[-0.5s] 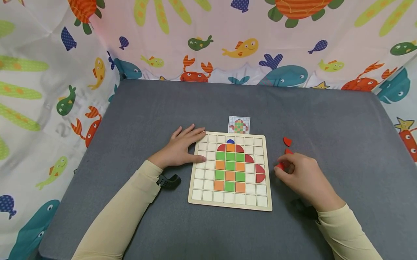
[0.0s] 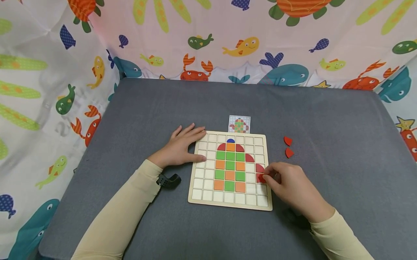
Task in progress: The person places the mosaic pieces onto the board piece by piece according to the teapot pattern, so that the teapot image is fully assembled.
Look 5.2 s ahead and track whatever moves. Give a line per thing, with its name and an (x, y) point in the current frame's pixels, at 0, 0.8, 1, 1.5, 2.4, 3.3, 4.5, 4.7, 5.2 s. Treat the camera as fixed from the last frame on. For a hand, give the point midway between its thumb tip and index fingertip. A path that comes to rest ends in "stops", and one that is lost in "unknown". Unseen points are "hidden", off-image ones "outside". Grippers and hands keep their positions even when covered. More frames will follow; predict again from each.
red quarter-circle mosaic piece: (262, 178) (250, 188) stops
red quarter-circle mosaic piece: hidden (295, 173) (295, 173) (295, 173) hidden (273, 163) (210, 162) stops
right hand: (264, 177) (253, 188) (252, 188) (251, 187) (293, 172) (269, 165) (210, 161) stops

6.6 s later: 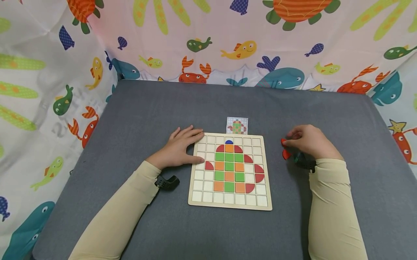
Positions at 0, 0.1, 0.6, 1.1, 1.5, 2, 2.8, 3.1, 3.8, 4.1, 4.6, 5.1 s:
red quarter-circle mosaic piece: (284, 142) (283, 142) (279, 141) (255, 142) (226, 154) (209, 170) (208, 175) stops
red quarter-circle mosaic piece: (285, 155) (285, 155) (285, 155) (285, 155) (285, 155) (285, 155) (285, 155) (285, 155) (285, 155) (285, 155) (270, 152) (255, 149)
right hand: (285, 141) (284, 141) (279, 142) (254, 142) (228, 156) (209, 172) (210, 173) (216, 169) (270, 146) (281, 149) (281, 152) (257, 150)

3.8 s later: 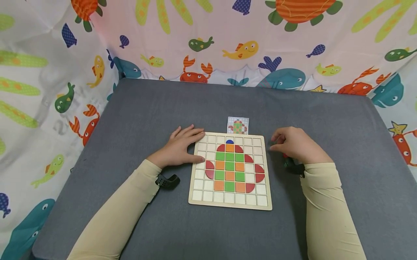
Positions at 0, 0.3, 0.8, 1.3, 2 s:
red quarter-circle mosaic piece: (285, 155) (285, 155) (271, 152) (256, 148) hidden
right hand: (271, 146) (282, 149) (282, 152) (258, 150) unknown

